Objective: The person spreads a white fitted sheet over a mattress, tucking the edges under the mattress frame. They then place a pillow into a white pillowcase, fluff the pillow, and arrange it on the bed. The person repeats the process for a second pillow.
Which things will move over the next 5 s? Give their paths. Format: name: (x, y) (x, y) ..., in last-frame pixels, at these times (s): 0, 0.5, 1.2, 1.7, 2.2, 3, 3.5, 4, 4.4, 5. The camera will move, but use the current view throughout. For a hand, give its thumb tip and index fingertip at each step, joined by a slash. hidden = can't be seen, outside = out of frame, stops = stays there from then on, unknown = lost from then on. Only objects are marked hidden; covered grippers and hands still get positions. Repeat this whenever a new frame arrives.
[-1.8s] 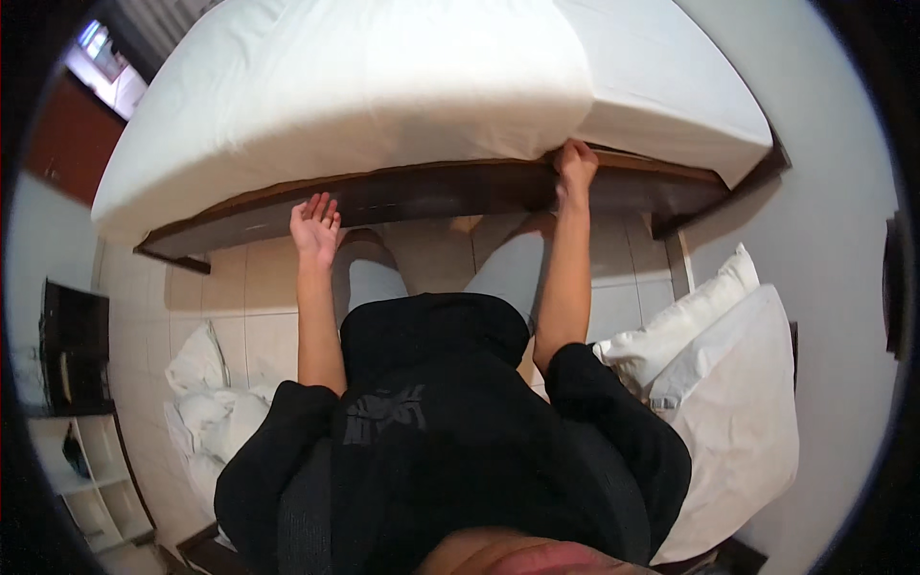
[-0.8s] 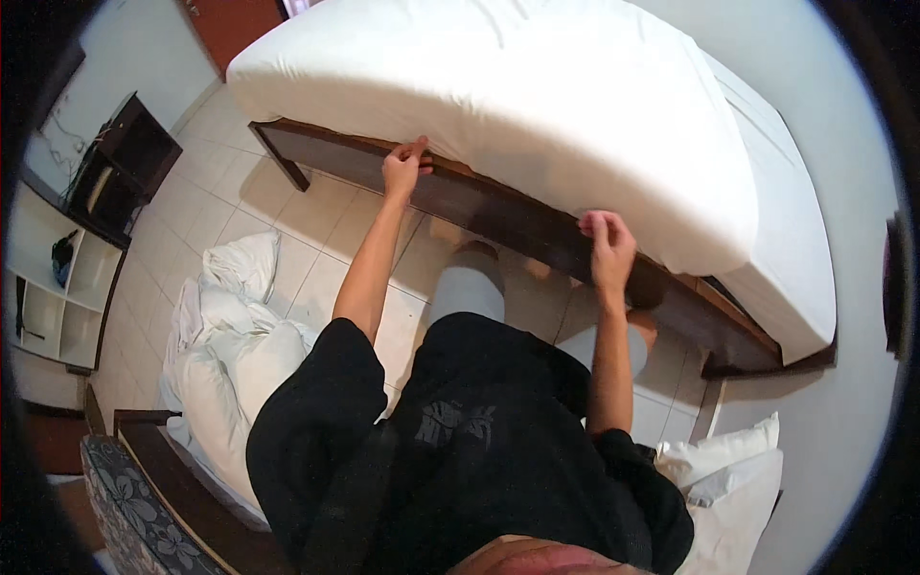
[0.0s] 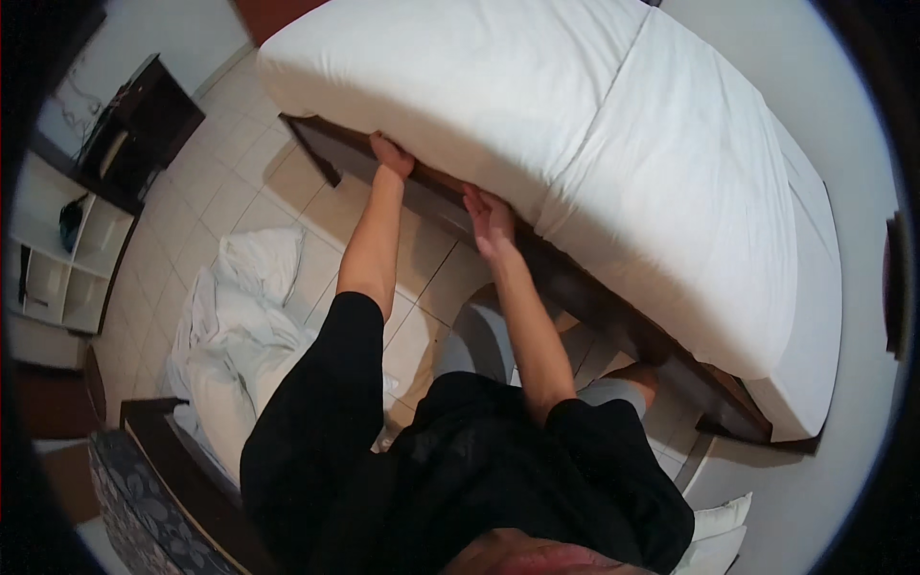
white top sheet: (553, 122) (618, 125) (626, 116) (613, 91) (575, 88) (564, 81) (564, 81) (564, 81) (578, 39) outside
left hand: (377, 124)/(395, 114) (404, 145)/(407, 136) (638, 93)/(631, 63) (635, 98)/(639, 73) (406, 183)/(390, 158) (271, 88)/(287, 80) (210, 62)/(212, 67) outside outside outside
right hand: (483, 192)/(478, 182) (595, 263)/(584, 256) (761, 190)/(778, 194) (755, 196)/(770, 189) (583, 130)/(617, 121) (297, 64)/(328, 44) (284, 7)/(285, 13) outside/(413, 16) (426, 16)/(401, 33) outside

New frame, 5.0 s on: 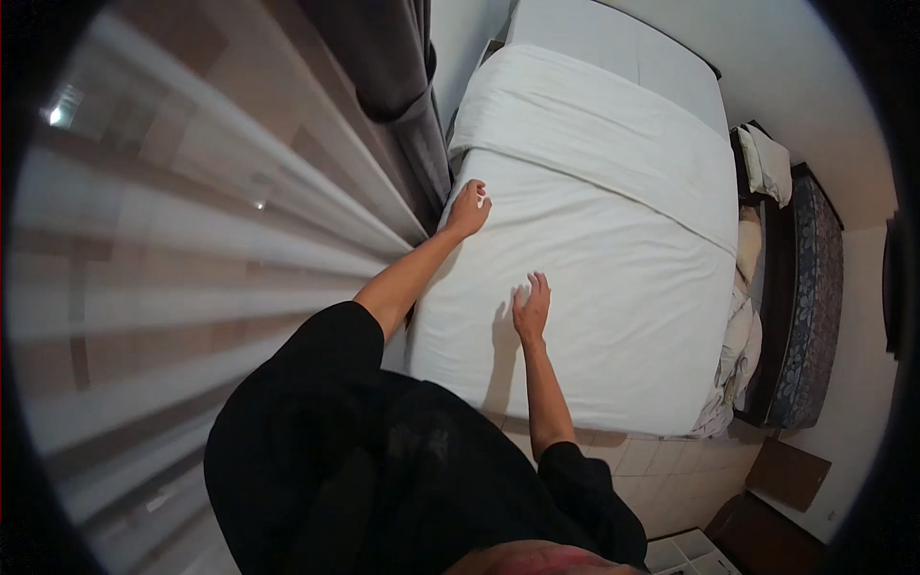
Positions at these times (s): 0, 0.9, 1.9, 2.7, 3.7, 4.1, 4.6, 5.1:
white top sheet: (589, 237) (557, 176) (573, 155) (572, 134) (567, 158) (567, 163) (563, 160) (565, 183)
left hand: (488, 200)/(482, 186) (466, 150)/(465, 154) (471, 138)/(465, 136) (473, 141)/(470, 145) (465, 164)/(463, 176) (466, 182)/(463, 188) (451, 155)/(454, 162) (460, 165)/(461, 177)
right hand: (520, 292)/(535, 278) (480, 119)/(482, 116) (480, 81)/(482, 86) (478, 92)/(480, 91) (466, 135)/(468, 132) (456, 134)/(462, 130) (467, 153)/(467, 157) (450, 232)/(449, 224)

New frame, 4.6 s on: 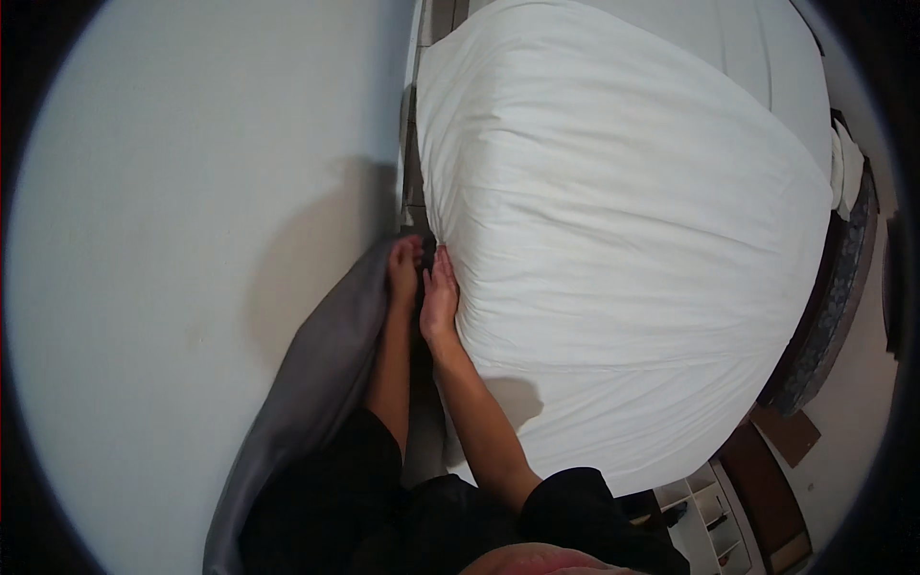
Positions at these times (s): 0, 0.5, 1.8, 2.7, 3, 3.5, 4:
white top sheet: (618, 273) (611, 282) (600, 259) (605, 260) (613, 267) (617, 266) (613, 273)
left hand: (412, 243)/(419, 237) (433, 273)/(438, 273) (434, 84)/(432, 94) (427, 57)/(424, 68) (425, 101)/(423, 115) (429, 94)/(429, 103) (437, 145)/(437, 147)
right hand: (441, 265)/(441, 250) (445, 378)/(440, 357) (434, 246)/(433, 236) (424, 265)/(427, 271) (425, 259)/(430, 261) (428, 256)/(406, 258) (442, 268)/(439, 252)

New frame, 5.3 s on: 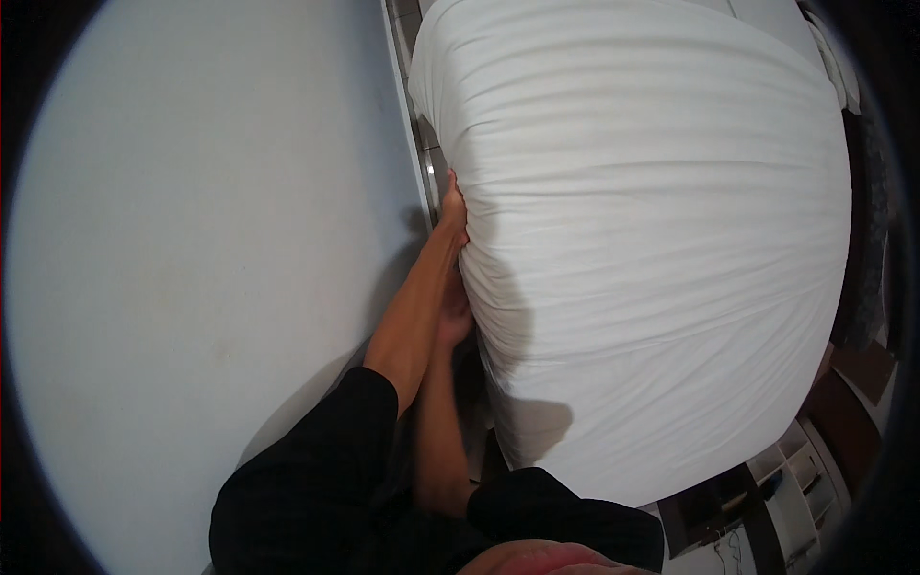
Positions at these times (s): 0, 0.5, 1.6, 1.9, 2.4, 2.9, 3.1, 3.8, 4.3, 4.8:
white top sheet: (647, 259) (652, 264) (643, 238) (644, 244) (640, 252) (639, 269) (637, 280) (675, 308) (674, 311) (709, 325)
left hand: (450, 170)/(479, 175) (439, 153)/(442, 149) (443, 85)/(457, 94) (439, 90)/(441, 104) (435, 110)/(453, 114) (467, 217)/(477, 222) (462, 232)/(493, 236) (563, 387)/(528, 370) (588, 390)/(572, 381) (541, 489)/(526, 488)
right hand: (480, 298)/(478, 280) (497, 297)/(492, 279) (494, 293)/(491, 279) (498, 299)/(494, 284) (500, 286)/(495, 268) (479, 373)/(467, 357) (468, 369)/(453, 356) (719, 391)/(743, 383) (717, 439)/(733, 436) (694, 458)/(701, 454)

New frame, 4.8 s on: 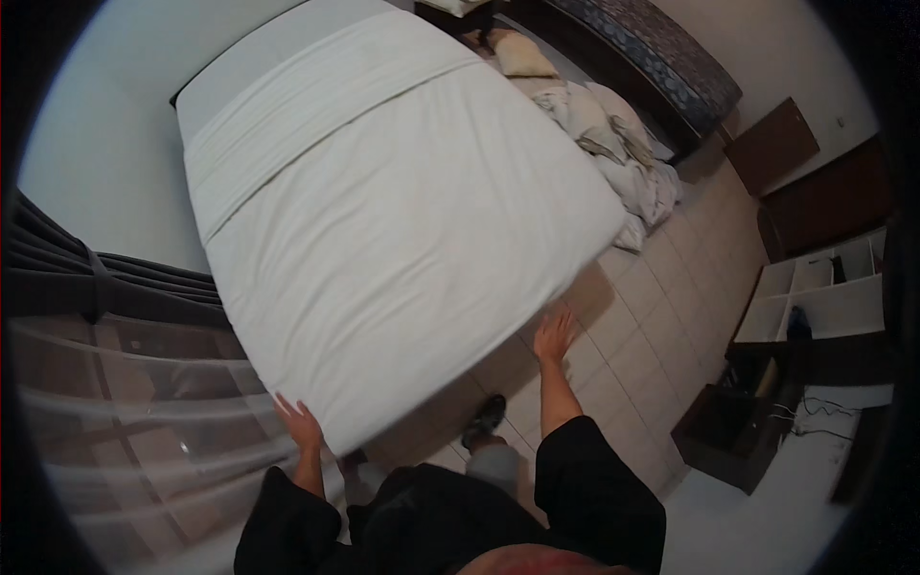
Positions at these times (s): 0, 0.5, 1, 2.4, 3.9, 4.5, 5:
white top sheet: (395, 201) (395, 201) (411, 212) (407, 159) (374, 166) (392, 118) (391, 87)
left hand: (305, 400)/(280, 391) (498, 341)/(492, 355) (528, 319)/(539, 325) (560, 197)/(547, 203) (511, 200)/(504, 217) (485, 176)/(476, 186) (393, 98)/(384, 109)
right hand: (549, 329)/(564, 321) (606, 373)/(607, 383) (606, 201)/(610, 208) (530, 142)/(521, 131) (444, 116)/(432, 114) (473, 84)/(464, 77) (480, 75)/(471, 65)

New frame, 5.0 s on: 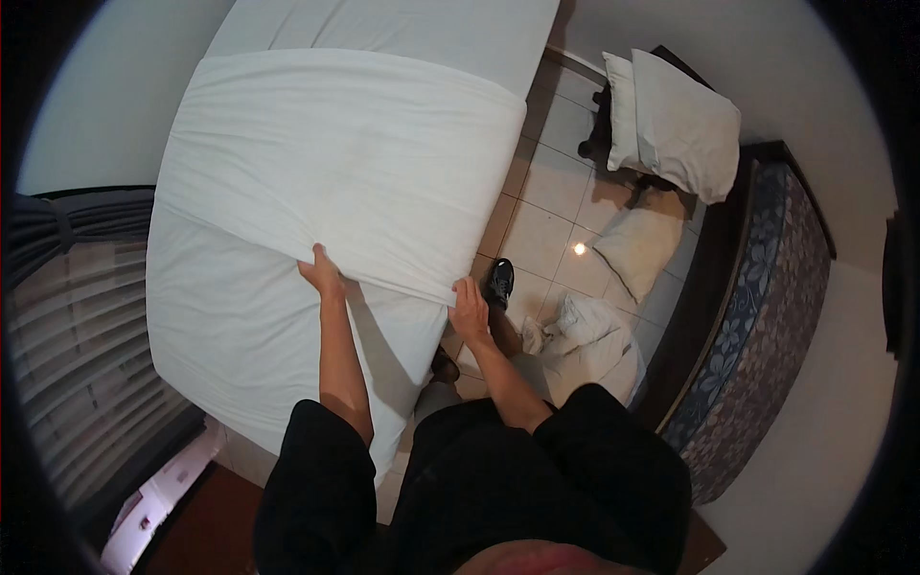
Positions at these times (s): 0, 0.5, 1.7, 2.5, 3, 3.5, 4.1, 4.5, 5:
white top sheet: (309, 244) (312, 238) (306, 218) (305, 185) (279, 201) (255, 191) (229, 180) (238, 168) (254, 171)
left hand: (317, 245)/(307, 240) (305, 234)/(293, 245) (242, 157)/(231, 157) (375, 64)/(353, 61) (342, 119)/(311, 124) (276, 133)/(252, 146) (295, 136)/(271, 146) (290, 136)/(265, 145) (282, 134)/(260, 145)
right hand: (454, 304)/(456, 289) (482, 308)/(478, 292) (569, 211)/(561, 202) (554, 137)/(565, 129) (347, 69)/(333, 50) (223, 113)/(213, 112) (176, 93)/(181, 91) (198, 64)/(206, 59) (252, 86)/(262, 87)

